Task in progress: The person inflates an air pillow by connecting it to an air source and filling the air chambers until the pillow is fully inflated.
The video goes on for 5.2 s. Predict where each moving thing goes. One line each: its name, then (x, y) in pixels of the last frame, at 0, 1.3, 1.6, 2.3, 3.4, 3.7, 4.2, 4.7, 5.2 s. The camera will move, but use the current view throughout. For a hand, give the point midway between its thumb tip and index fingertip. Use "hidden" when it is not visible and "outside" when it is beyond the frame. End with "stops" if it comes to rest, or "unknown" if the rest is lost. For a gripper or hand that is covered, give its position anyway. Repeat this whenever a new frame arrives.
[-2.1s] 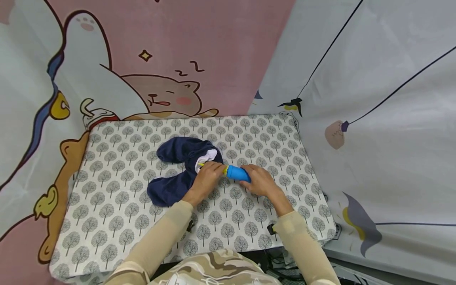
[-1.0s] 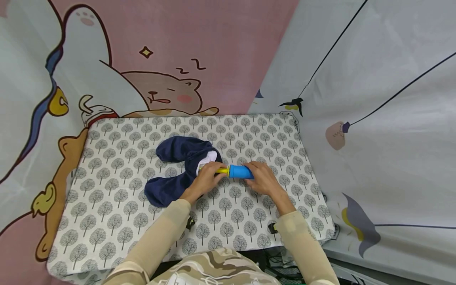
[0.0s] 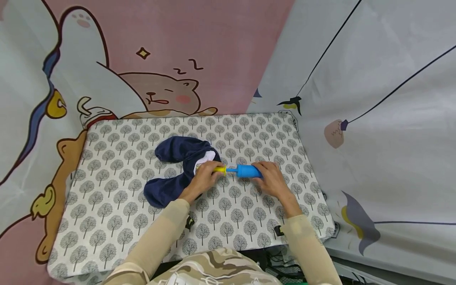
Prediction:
blue and yellow hand pump: (240, 170) (234, 168) (241, 168) (256, 166) (239, 165) (251, 164) (248, 166) (232, 166) (241, 168)
right hand: (258, 172) (251, 168) (263, 168) (283, 165) (261, 165) (276, 164) (272, 165) (252, 166) (262, 168)

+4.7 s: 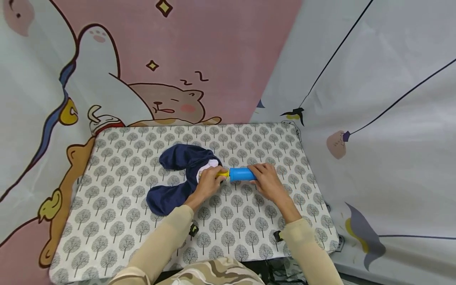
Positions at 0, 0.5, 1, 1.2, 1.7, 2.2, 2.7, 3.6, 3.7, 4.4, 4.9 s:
blue and yellow hand pump: (234, 174) (244, 176) (249, 177) (244, 177) (241, 176) (259, 178) (245, 178) (250, 177) (254, 177) (246, 175) (238, 175)
right hand: (254, 174) (264, 177) (272, 178) (266, 178) (261, 177) (286, 179) (267, 179) (275, 178) (280, 177) (268, 175) (259, 175)

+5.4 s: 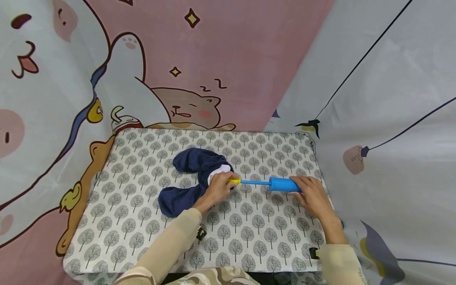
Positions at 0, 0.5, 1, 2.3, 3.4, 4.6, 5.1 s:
blue and yellow hand pump: (268, 184) (258, 183) (247, 181) (253, 181) (268, 183) (262, 184) (272, 185)
right hand: (296, 186) (282, 184) (268, 182) (274, 184) (294, 184) (287, 185) (301, 187)

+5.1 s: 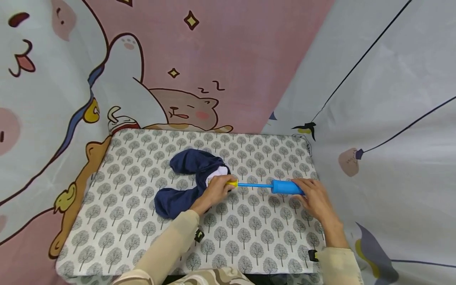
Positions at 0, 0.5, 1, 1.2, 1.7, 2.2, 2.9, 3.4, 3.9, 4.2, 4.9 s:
blue and yellow hand pump: (269, 186) (252, 186) (250, 186) (258, 187) (266, 185) (251, 185) (258, 186) (261, 183) (244, 182) (249, 182) (262, 184)
right hand: (297, 189) (274, 188) (271, 189) (282, 190) (294, 188) (272, 186) (281, 187) (287, 185) (262, 183) (269, 185) (287, 187)

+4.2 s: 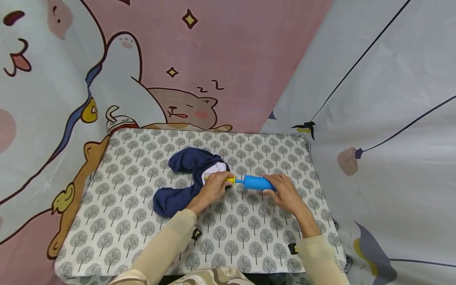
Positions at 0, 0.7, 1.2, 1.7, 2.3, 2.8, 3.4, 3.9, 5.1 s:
blue and yellow hand pump: (248, 182) (261, 184) (245, 182) (257, 182) (261, 182) (245, 183) (264, 183) stops
right hand: (269, 185) (286, 186) (264, 184) (281, 183) (285, 181) (264, 183) (290, 183) stops

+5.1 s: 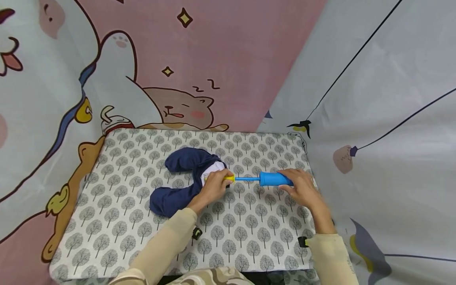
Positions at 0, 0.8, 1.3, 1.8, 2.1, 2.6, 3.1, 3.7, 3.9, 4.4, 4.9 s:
blue and yellow hand pump: (259, 179) (250, 183) (261, 182) (244, 182) (247, 183) (260, 183) (243, 182) (256, 183) (262, 183) (247, 184) (252, 184)
right hand: (284, 179) (270, 182) (285, 182) (263, 182) (267, 183) (284, 183) (262, 183) (279, 182) (286, 182) (267, 184) (274, 184)

